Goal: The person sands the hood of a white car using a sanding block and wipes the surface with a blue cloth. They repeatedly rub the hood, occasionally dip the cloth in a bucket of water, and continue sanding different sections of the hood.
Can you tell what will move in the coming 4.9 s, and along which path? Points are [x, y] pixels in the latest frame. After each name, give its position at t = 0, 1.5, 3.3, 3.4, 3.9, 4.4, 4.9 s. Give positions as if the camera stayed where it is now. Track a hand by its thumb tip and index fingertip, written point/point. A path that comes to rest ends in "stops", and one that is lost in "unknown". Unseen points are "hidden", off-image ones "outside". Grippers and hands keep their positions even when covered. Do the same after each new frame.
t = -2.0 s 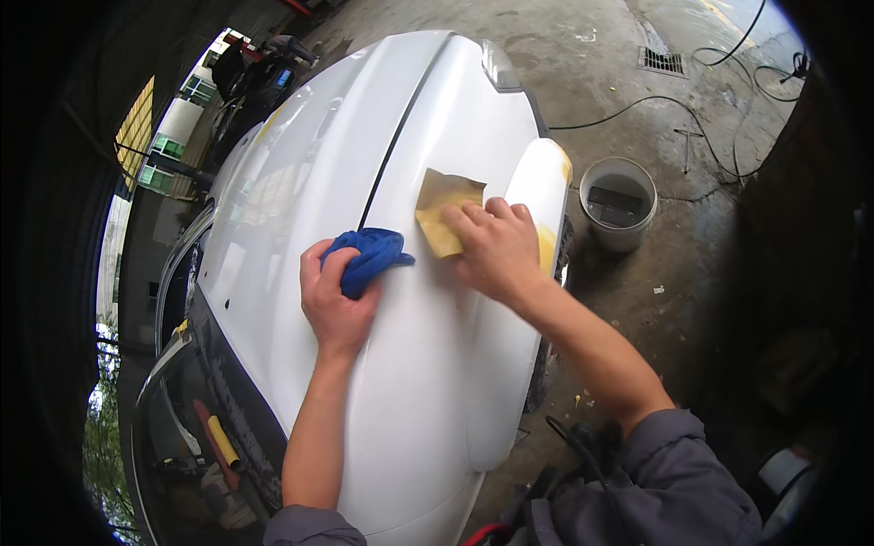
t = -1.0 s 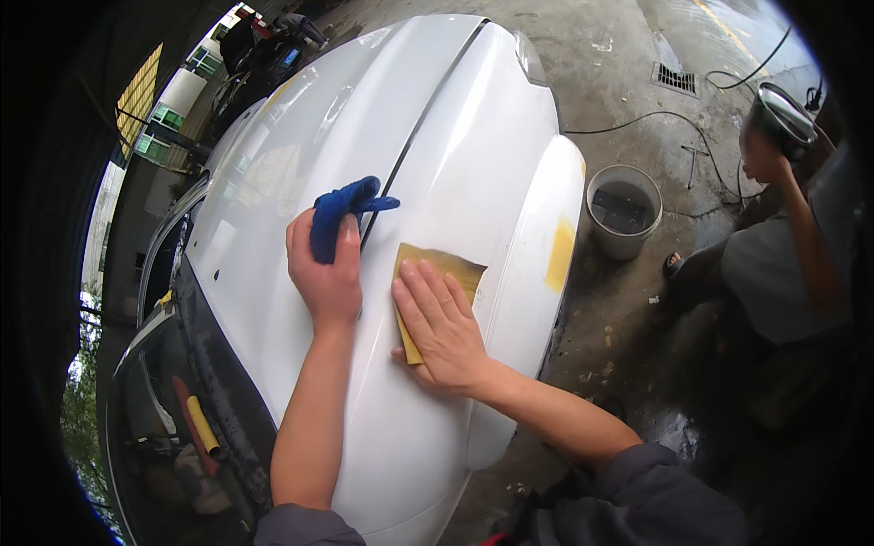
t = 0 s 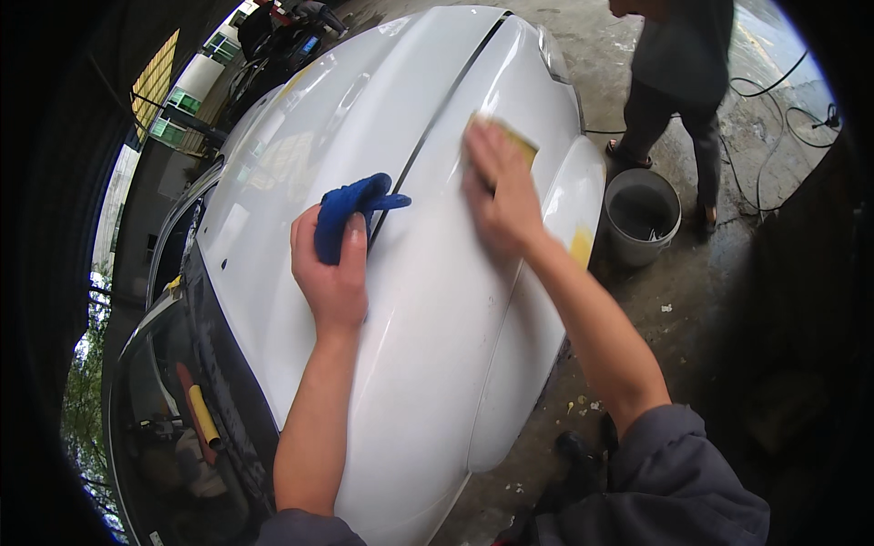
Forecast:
blue cloth: [351, 210] [358, 224] [367, 220] [374, 210] [383, 211] [381, 212] [387, 219]
yellow sandpaper sheet: [498, 153] [437, 315] [460, 295] [496, 198] [540, 148] [536, 145] [528, 159]
left hand: [356, 221]/[338, 209] [361, 233]/[342, 219] [371, 228]/[354, 213] [376, 221]/[361, 205] [389, 221]/[373, 203] [383, 219]/[370, 202] [382, 234]/[376, 212]
right hand: [466, 183]/[471, 132] [419, 342]/[408, 287] [416, 338]/[440, 278] [450, 218]/[485, 169] [505, 139]/[531, 119] [490, 157]/[519, 130] [473, 197]/[502, 166]

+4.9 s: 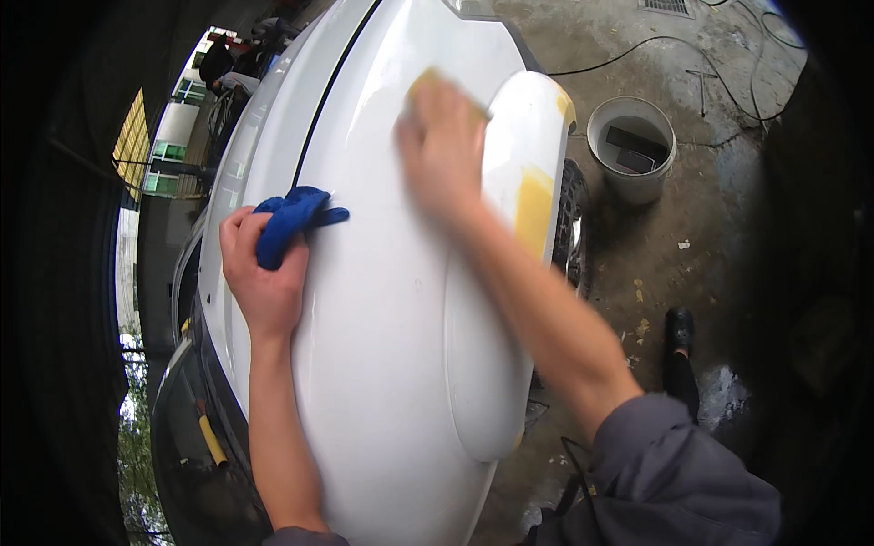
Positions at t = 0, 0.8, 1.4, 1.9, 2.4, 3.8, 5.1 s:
blue cloth: [292, 220] [278, 305] [272, 311] [242, 303] [260, 305] [278, 300] [253, 292]
yellow sandpaper sheet: [445, 106] [442, 115] [376, 264] [365, 345] [369, 372] [385, 267] [368, 301]
left hand: [293, 236]/[277, 217] [282, 321]/[263, 308] [277, 324]/[258, 313] [249, 312]/[231, 303] [267, 311]/[248, 304] [282, 313]/[266, 308] [254, 302]/[240, 298]
right hand: [393, 167]/[419, 123] [391, 130]/[423, 87] [344, 316]/[351, 246] [347, 398]/[339, 335] [367, 417]/[348, 369] [370, 321]/[359, 258] [364, 359]/[340, 304]

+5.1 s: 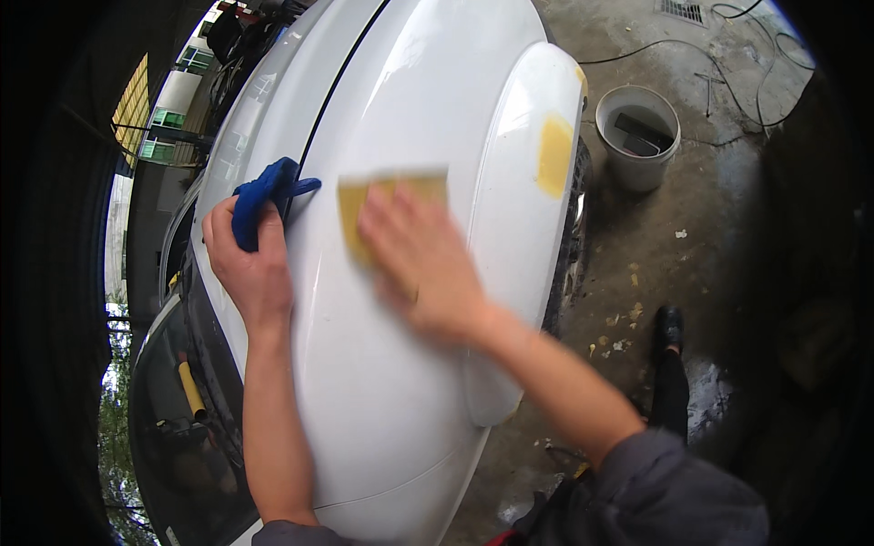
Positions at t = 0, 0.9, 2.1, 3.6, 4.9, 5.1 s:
blue cloth: [266, 195] [274, 191] [283, 191] [295, 179] [299, 176] [298, 171]
yellow sandpaper sheet: [389, 216] [410, 256] [428, 174] [424, 256] [421, 263] [424, 149]
left hand: [266, 205]/[250, 202] [269, 199]/[252, 191] [287, 203]/[268, 191] [301, 187]/[283, 185] [299, 180]/[282, 180] [301, 176]/[284, 176]
right hand: [375, 281]/[360, 215] [386, 303]/[411, 231] [404, 229]/[436, 163] [409, 306]/[432, 239] [411, 316]/[429, 251] [403, 213]/[426, 148]

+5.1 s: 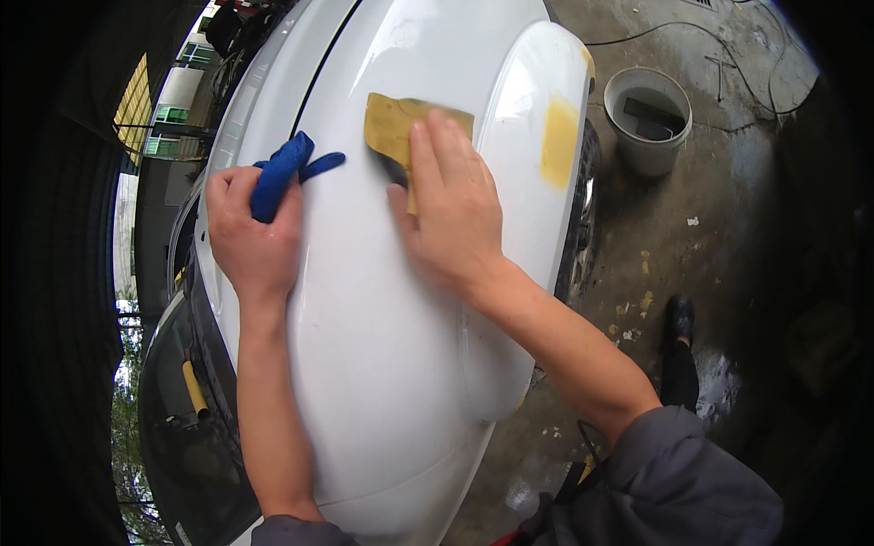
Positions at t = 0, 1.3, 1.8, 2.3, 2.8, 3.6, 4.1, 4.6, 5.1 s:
blue cloth: [283, 172] [241, 290] [233, 268] [219, 255] [213, 264] [220, 253] stops
yellow sandpaper sheet: [414, 141] [377, 89] [348, 99] [341, 112] [327, 121] [315, 111] [328, 103] [317, 211] [327, 319]
left hand: [286, 177]/[268, 178] [242, 292]/[236, 283] [213, 264]/[227, 251] [196, 254]/[217, 239] [191, 265]/[215, 252] [195, 256]/[217, 241] [202, 254]/[224, 240] [199, 260]/[219, 245] [198, 263]/[218, 246]
right hand: [394, 210]/[415, 140] [356, 148]/[344, 81] [347, 157]/[320, 95] [333, 168]/[312, 110] [303, 182]/[302, 126] [305, 155]/[294, 106] [317, 175]/[300, 119] [321, 273]/[283, 216] [341, 364]/[295, 322]

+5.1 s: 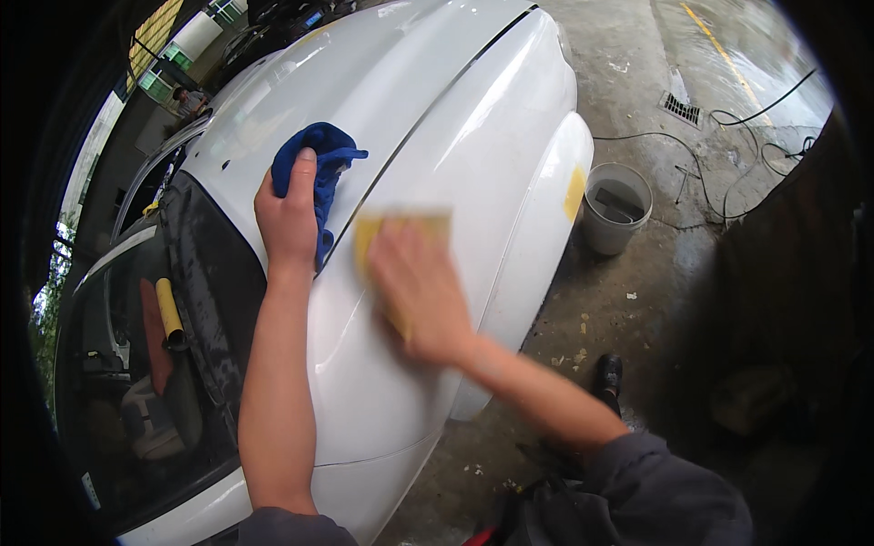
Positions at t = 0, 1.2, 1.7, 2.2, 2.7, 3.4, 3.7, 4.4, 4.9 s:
blue cloth: [321, 161] [337, 149] [339, 151] [344, 189] [350, 188] [433, 102] [382, 156] [305, 297] [308, 279]
yellow sandpaper sheet: [400, 253] [507, 71] [519, 72] [522, 57] [507, 71] [545, 35] [509, 97] [527, 64] [484, 116]
left hand: [304, 150]/[313, 151] [318, 133]/[327, 140] [329, 144]/[331, 152] [345, 201]/[331, 192] [366, 213]/[341, 174] [436, 101]/[434, 98] [383, 158]/[368, 159] [313, 302]/[295, 303] [317, 283]/[294, 285]
right hand: [387, 301]/[372, 244] [486, 89]/[489, 63] [511, 92]/[503, 63] [521, 77]/[509, 55] [545, 108]/[501, 76] [539, 66]/[516, 36] [514, 131]/[478, 108] [522, 106]/[492, 69] [472, 177]/[433, 131]

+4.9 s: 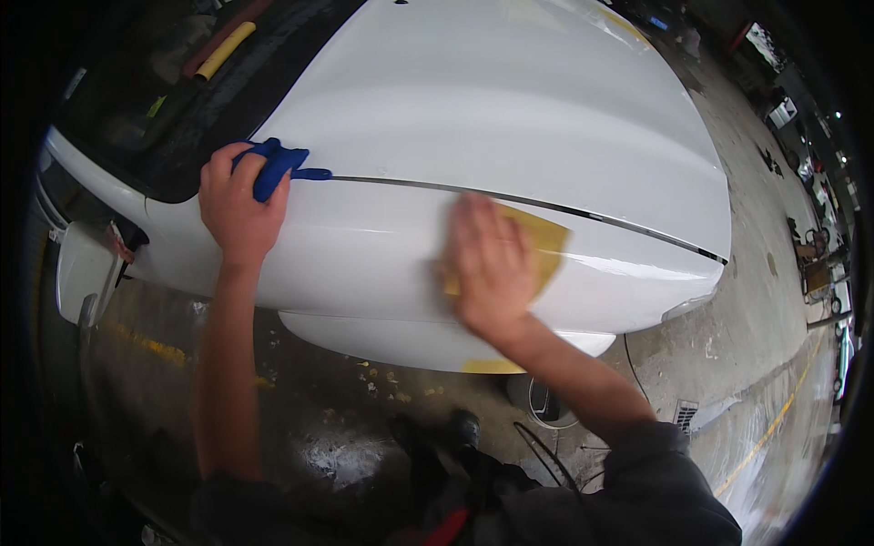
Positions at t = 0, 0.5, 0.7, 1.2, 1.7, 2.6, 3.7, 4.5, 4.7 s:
yellow sandpaper sheet: [511, 250] [501, 247] [512, 244] [565, 259] [598, 266] [593, 269] [590, 260] [370, 233] [589, 271]
left hand: [280, 173]/[263, 160] [281, 175]/[265, 164] [269, 179]/[254, 168] [267, 188]/[254, 178] [269, 189]/[252, 183] [270, 186]/[255, 175] [268, 183]/[255, 169] [273, 177]/[259, 164] [268, 179]/[252, 166]
right hand: [439, 262]/[461, 206] [428, 256]/[448, 202] [455, 258]/[461, 204] [508, 272]/[525, 224] [541, 279]/[568, 233] [521, 277]/[543, 231] [507, 271]/[530, 220] [327, 257]/[330, 202] [494, 280]/[523, 231]

